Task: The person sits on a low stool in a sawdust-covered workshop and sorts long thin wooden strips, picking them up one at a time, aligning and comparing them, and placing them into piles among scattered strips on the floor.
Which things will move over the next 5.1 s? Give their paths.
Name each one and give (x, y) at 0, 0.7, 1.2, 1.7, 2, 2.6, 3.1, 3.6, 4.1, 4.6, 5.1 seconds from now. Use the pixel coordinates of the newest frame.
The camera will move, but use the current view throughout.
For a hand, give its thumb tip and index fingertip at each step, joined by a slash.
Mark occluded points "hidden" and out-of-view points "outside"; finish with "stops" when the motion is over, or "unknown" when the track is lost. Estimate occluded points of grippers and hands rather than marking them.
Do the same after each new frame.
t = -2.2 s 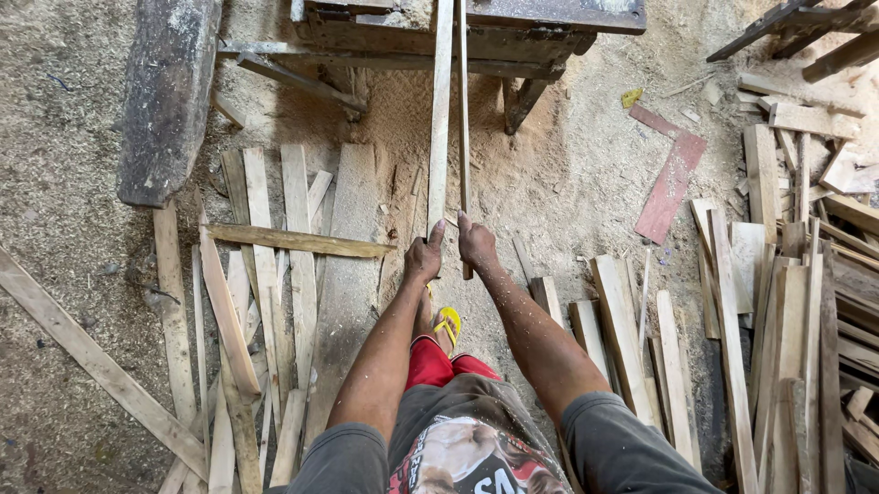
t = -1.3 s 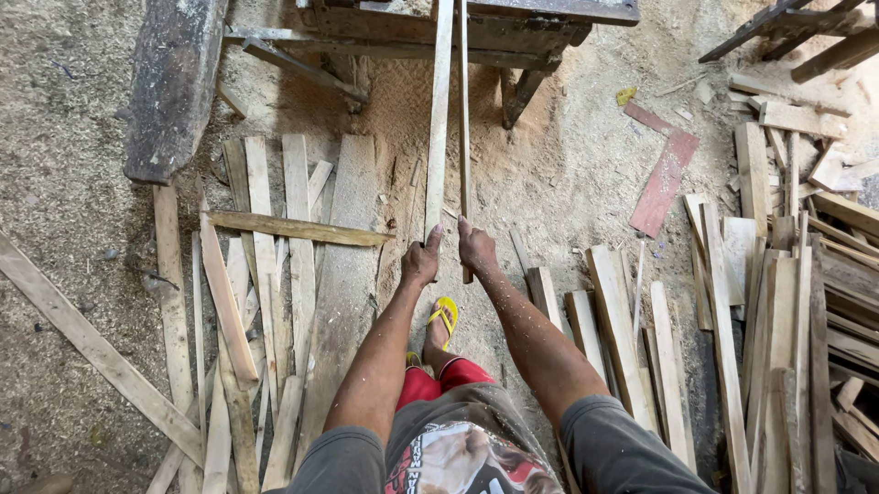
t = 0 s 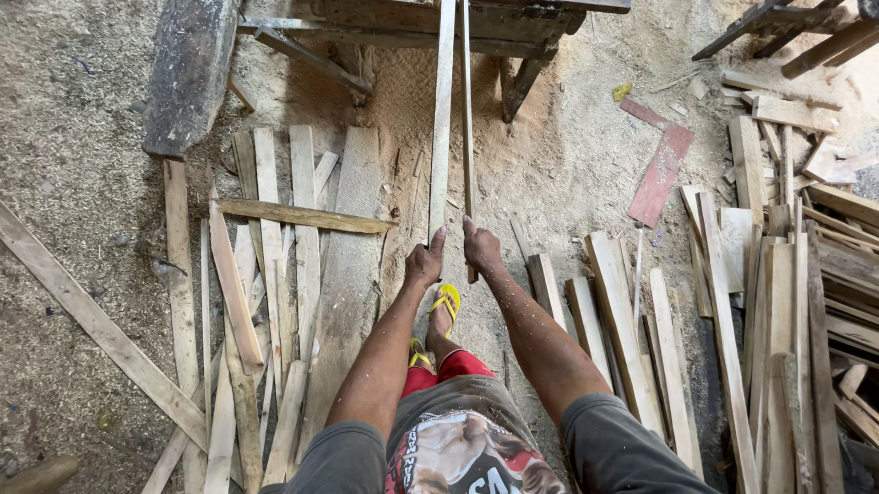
pale wooden plank: (442, 118) (443, 128) (443, 131) (442, 142) (441, 142) (441, 161) (439, 171) (436, 183) (432, 202) (428, 226) (418, 252)
long yellow-streaked wooden plank: (468, 132) (471, 142) (472, 146) (472, 157) (472, 158) (472, 176) (473, 186) (473, 199) (476, 218) (474, 243) (468, 270)
left hand: (443, 229)/(427, 252) (443, 244)/(429, 268) (444, 251)/(432, 277) (444, 259)/(431, 281) (444, 261)/(431, 284) (444, 274)/(430, 298) (441, 287)/(429, 310) (439, 302)/(427, 324) (435, 320)/(422, 337) (431, 338)/(417, 354) (421, 358)/(412, 373)
right hand: (464, 213)/(467, 245) (467, 228)/(472, 258) (468, 235)/(473, 264) (469, 245)/(474, 272) (471, 248)/(477, 273) (469, 260)/(477, 287) (472, 275)/(474, 304) (474, 291)/(476, 320) (477, 307)/(478, 334) (474, 328)/(477, 353) (472, 348)/(473, 373)

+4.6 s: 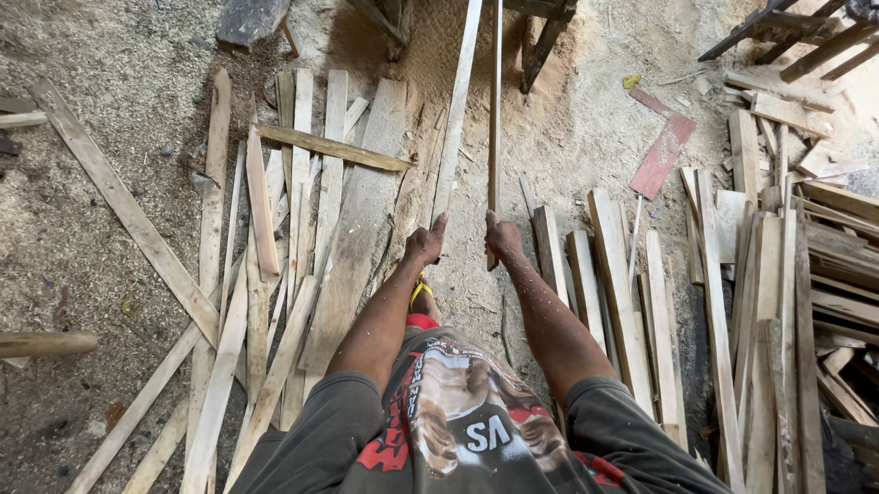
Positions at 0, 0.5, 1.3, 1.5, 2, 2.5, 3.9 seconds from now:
pale wooden plank: (456, 110) (446, 129) (443, 154) (439, 164) (436, 190) (433, 209) (424, 255)
long yellow-streaked wooden plank: (494, 126) (487, 147) (489, 174) (488, 184) (491, 210) (486, 231) (477, 275)
left hand: (447, 211)/(431, 240) (437, 226)/(424, 256) (433, 249)/(418, 272) (432, 257)/(417, 279) (431, 278)/(418, 299) (426, 298)/(414, 322) (419, 346)/(408, 357)
right hand: (486, 205)/(485, 237) (483, 221)/(480, 254) (485, 249)/(486, 267) (481, 261)/(490, 252) (487, 290)/(491, 277) (481, 310)/(486, 297) (472, 357)/(480, 336)

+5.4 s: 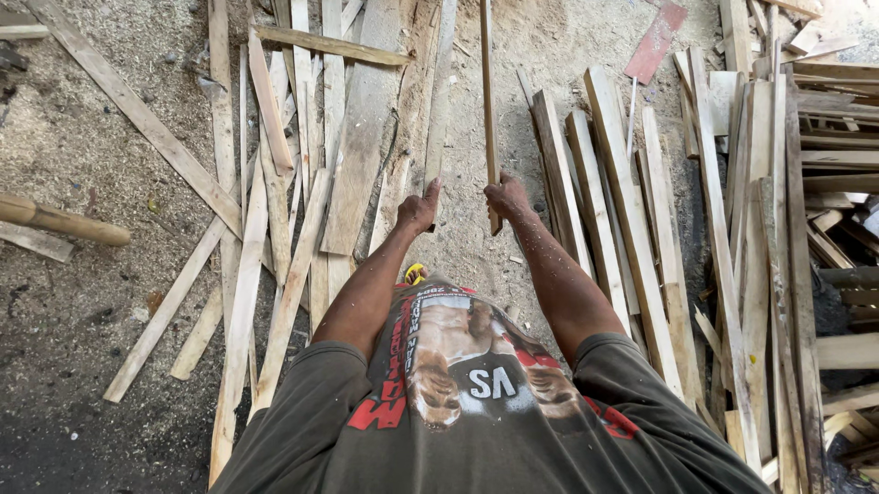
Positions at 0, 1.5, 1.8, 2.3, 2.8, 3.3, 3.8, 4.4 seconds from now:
pale wooden plank: (439, 93) (458, 194) (444, 183) (438, 63) outside outside stops
long yellow-streaked wooden plank: (490, 110) (487, 207) (489, 201) (492, 104) outside outside (535, 19) (598, 58)
left hand: (440, 176)/(428, 216) (444, 276)/(466, 277) (429, 262)/(452, 263) (426, 149)/(450, 155) outside outside (553, 132)/(552, 136) outside
right hand: (489, 187)/(495, 173) (495, 314)/(493, 304) (494, 297)/(496, 287) (500, 187)/(505, 175) (490, 53)/(491, 59) (504, 84)/(503, 89) (536, 66)/(583, 60) (611, 122)/(636, 112)

